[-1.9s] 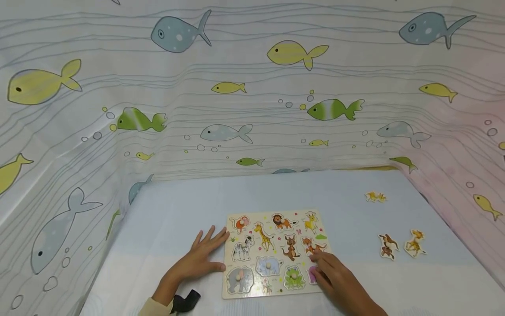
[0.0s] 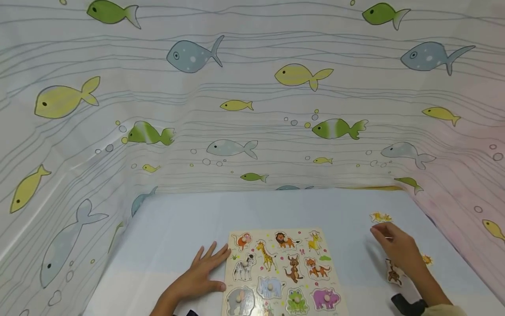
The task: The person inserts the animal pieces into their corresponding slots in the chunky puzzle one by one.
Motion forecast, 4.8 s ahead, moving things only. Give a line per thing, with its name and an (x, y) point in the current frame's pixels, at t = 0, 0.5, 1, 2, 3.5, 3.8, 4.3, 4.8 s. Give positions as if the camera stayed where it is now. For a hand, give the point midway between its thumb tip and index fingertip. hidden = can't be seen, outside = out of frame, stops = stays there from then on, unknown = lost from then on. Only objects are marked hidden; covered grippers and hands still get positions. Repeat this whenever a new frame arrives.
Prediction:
small yellow animal puzzle piece: (380, 217) (380, 217) (378, 217) (375, 217) (371, 216) (361, 217) (329, 240) (316, 242)
right hand: (368, 231) (381, 208) (375, 212) (378, 216) (371, 212) (356, 212) (325, 237) (313, 240)

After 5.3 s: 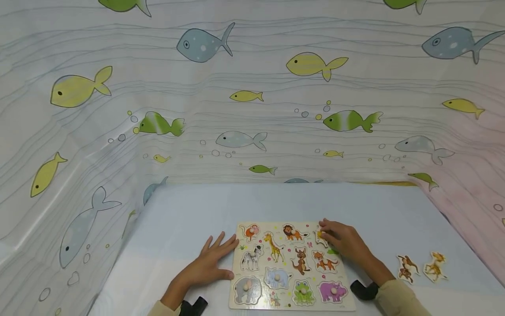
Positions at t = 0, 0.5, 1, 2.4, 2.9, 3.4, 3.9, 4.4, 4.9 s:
giraffe puzzle piece: (434, 267) (434, 267) (434, 267) (434, 267) (434, 267) (434, 267) (436, 273) (437, 279) (443, 278)

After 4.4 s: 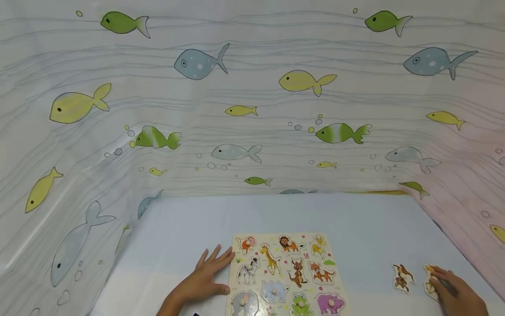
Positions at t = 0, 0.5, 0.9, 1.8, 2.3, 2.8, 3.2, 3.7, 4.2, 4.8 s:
giraffe puzzle piece: (432, 282) (436, 279) (433, 278) (433, 277) (426, 271) (381, 263) (334, 256) (311, 247) (289, 252) (273, 252)
right hand: (431, 275) (440, 272) (438, 274) (438, 271) (426, 263) (376, 257) (327, 252) (305, 245) (282, 249) (268, 247)

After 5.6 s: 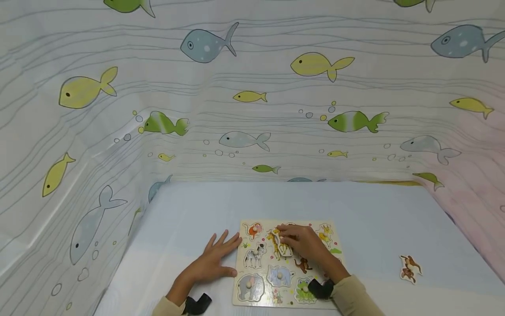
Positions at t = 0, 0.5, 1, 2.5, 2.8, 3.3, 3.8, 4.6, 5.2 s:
right hand: (275, 239) (272, 246) (271, 245) (267, 247) (267, 247) (271, 239) (337, 244) (401, 266) (403, 262)

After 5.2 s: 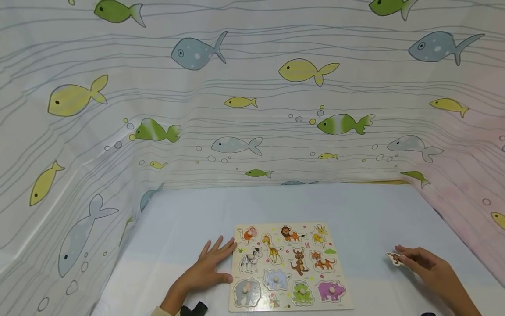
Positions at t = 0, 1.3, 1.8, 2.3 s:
brown kangaroo puzzle piece: (395, 259) (331, 253) (304, 255) hidden
right hand: (397, 258) (329, 249) (297, 254) unknown

